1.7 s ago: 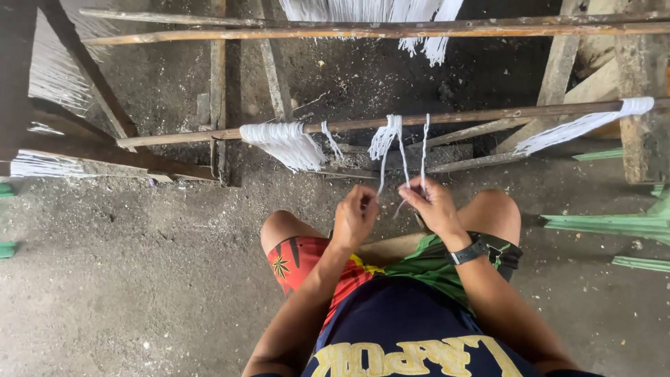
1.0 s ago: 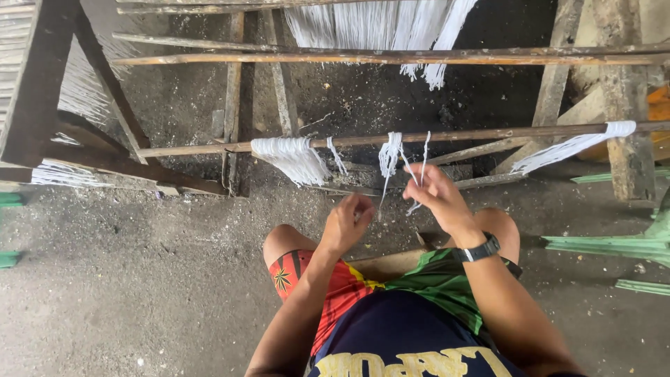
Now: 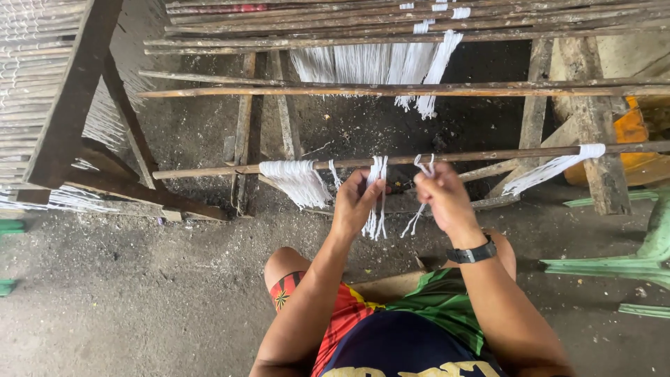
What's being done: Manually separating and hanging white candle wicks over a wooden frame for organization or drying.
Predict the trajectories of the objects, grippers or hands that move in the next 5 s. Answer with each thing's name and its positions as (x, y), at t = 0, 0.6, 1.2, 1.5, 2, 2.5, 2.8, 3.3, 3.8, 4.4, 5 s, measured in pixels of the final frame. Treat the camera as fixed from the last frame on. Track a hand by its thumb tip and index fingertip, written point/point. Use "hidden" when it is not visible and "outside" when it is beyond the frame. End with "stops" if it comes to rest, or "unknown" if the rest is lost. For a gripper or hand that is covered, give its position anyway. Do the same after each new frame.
small bunch of white candle wicks: (425, 176) (416, 175) (415, 173) (412, 172) (415, 173) (413, 172) (414, 173) (432, 173) (421, 174) (427, 177) (428, 183)
bunch of white candle wicks: (375, 194) (372, 181) (373, 171) stops
left hand: (385, 181)/(384, 181) (379, 187)/(376, 181) (382, 197)/(383, 199) (375, 193)/(380, 201) (387, 200)/(386, 200) (393, 211)/(386, 208) (388, 209)/(393, 205) (361, 195)/(375, 196) (416, 230)/(412, 229) (385, 191)/(386, 184) (409, 184)/(410, 176)
right hand: (419, 180)/(424, 168) (395, 185)/(395, 183) (393, 188)/(395, 191) (400, 185)/(396, 190) (394, 193)/(392, 187) (392, 192)/(389, 192) (395, 190)/(390, 189) (412, 180)/(408, 180) (400, 197)/(396, 190) (420, 179)/(415, 183) (433, 191)/(428, 183)

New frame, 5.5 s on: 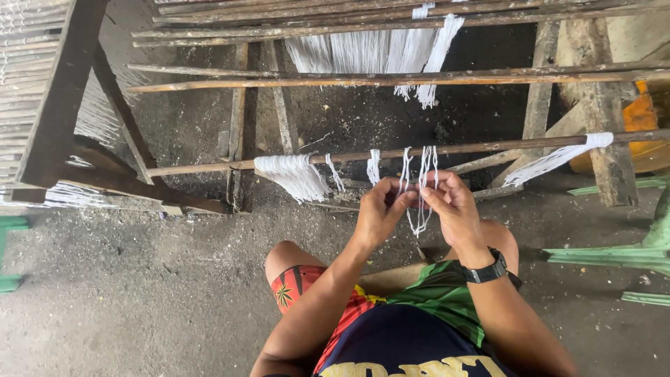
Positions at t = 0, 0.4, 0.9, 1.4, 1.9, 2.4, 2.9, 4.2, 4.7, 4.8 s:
small bunch of white candle wicks: (424, 183) (420, 183) (416, 183) (430, 170) (423, 167) stops
bunch of white candle wicks: (374, 167) (374, 167) (374, 167) (374, 167) (374, 167) (374, 193) (371, 183) stops
left hand: (416, 195)/(412, 190) (411, 197)/(411, 199) (406, 204)/(407, 207) (403, 215)/(404, 212) (367, 175)/(355, 164) (377, 191)/(380, 188) (367, 191)/(369, 189) (381, 220)/(374, 211) (369, 209)/(368, 208) (356, 200)/(358, 201)
right hand: (423, 190)/(427, 176) (424, 192)/(428, 181) (422, 193)/(417, 184) (441, 174)/(424, 180) (393, 247)/(392, 247) (380, 190)/(380, 179) (396, 179)/(392, 176) (380, 207)/(381, 203) (388, 210)/(388, 205) (390, 206)/(390, 202)

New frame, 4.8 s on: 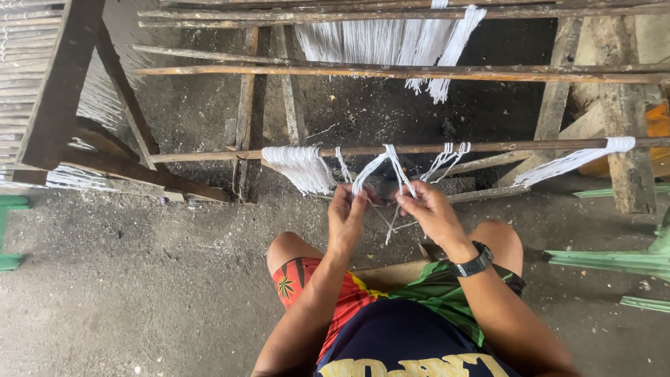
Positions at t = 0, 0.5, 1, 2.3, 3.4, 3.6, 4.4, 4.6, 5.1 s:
bunch of white candle wicks: (383, 178) (385, 187) (389, 193) (389, 180) (377, 179) (385, 189) (383, 177) (388, 178) (391, 182)
left hand: (364, 193)/(366, 194) (396, 230)/(393, 228) (366, 197)/(372, 187) (378, 184)/(370, 185) (381, 199)/(377, 202) (395, 227)/(393, 226) (366, 197)/(372, 199) (372, 198)/(375, 198) (372, 194)/(381, 200)
right hand: (398, 200)/(398, 196) (383, 188)/(370, 186) (398, 200)/(390, 191) (406, 214)/(404, 208) (420, 202)/(419, 200) (405, 210)/(403, 197) (408, 173)/(412, 160) (400, 180)/(398, 167) (396, 184)/(398, 177)

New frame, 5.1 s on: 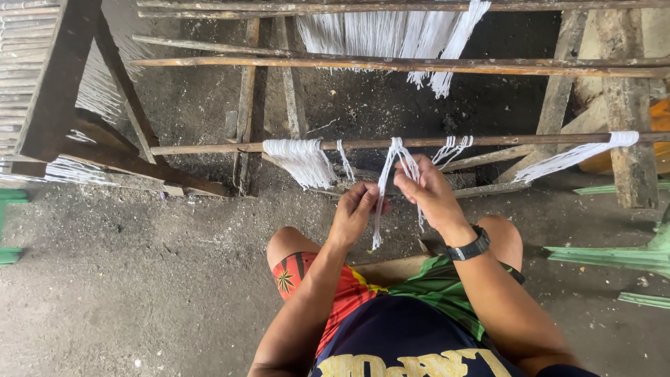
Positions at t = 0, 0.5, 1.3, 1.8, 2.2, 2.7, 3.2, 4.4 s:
left hand: (373, 188)/(383, 195) (384, 196)/(383, 200) (373, 221)/(371, 223) (397, 219)/(392, 217) (388, 214)/(383, 215) (369, 204)/(365, 205) (388, 216)/(387, 222) (378, 200)/(376, 197)
right hand: (398, 179)/(400, 171) (390, 195)/(391, 188) (399, 199)/(400, 197) (393, 203)/(398, 203) (396, 204)/(396, 200) (404, 195)/(402, 196) (392, 211)/(394, 207) (404, 209)/(395, 203)

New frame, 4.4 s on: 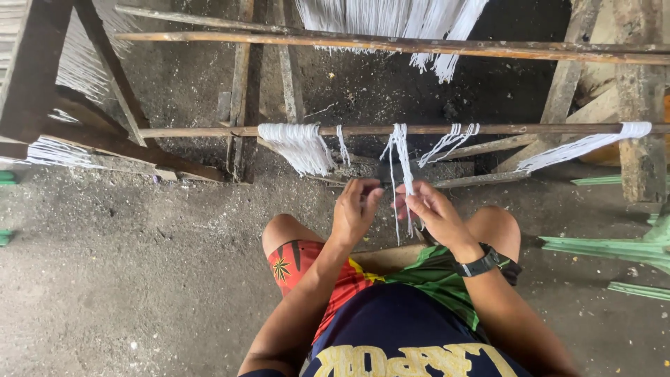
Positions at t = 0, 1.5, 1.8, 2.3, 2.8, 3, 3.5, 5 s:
bunch of white candle wicks: (404, 168) (412, 164) (407, 166) (412, 159) (407, 157) (413, 156) (417, 159) (423, 164)
left hand: (379, 190)/(376, 186) (376, 191)/(378, 196) (389, 192)/(392, 190) (374, 178)/(382, 177) (366, 183)/(378, 183) (361, 175)/(367, 176) (385, 199)/(392, 203) (335, 150)/(346, 157)
right hand: (407, 199)/(397, 192) (415, 174)/(409, 174) (398, 188)/(396, 175) (409, 180)/(412, 172) (393, 171)/(394, 166) (402, 168)/(399, 163) (417, 172)/(412, 169) (416, 178)/(420, 180)

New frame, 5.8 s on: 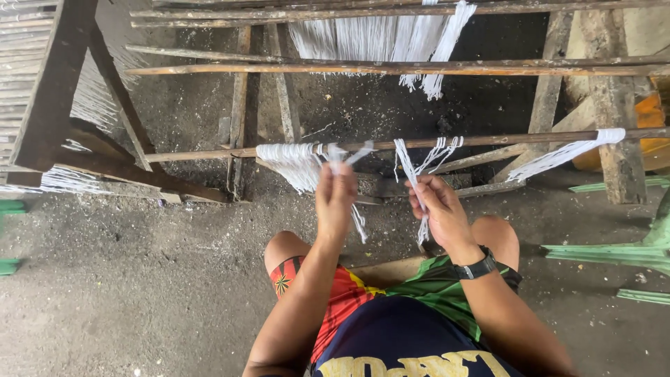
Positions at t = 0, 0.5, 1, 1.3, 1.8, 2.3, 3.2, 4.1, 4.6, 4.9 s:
loose bunch of white candle wicks: (343, 173) (372, 177) (346, 173) (371, 177) (370, 178) (344, 167) (377, 172) (367, 174) (371, 175) (374, 176)
left hand: (342, 167)/(349, 171) (385, 189)/(384, 192) (351, 174)/(361, 184) (406, 188)/(401, 184) (382, 177)/(390, 177) (346, 166)/(364, 174) (408, 184)/(405, 186) (376, 177)/(383, 183) (402, 199)/(395, 193) (406, 209)/(400, 199)
right hand: (417, 184)/(408, 183) (407, 193)/(409, 183) (421, 179)/(413, 178) (405, 193)/(405, 180) (414, 185)/(413, 176) (402, 159)/(397, 162) (412, 178)/(412, 171) (409, 181)/(403, 177) (402, 189)/(402, 184) (400, 192)/(405, 191)

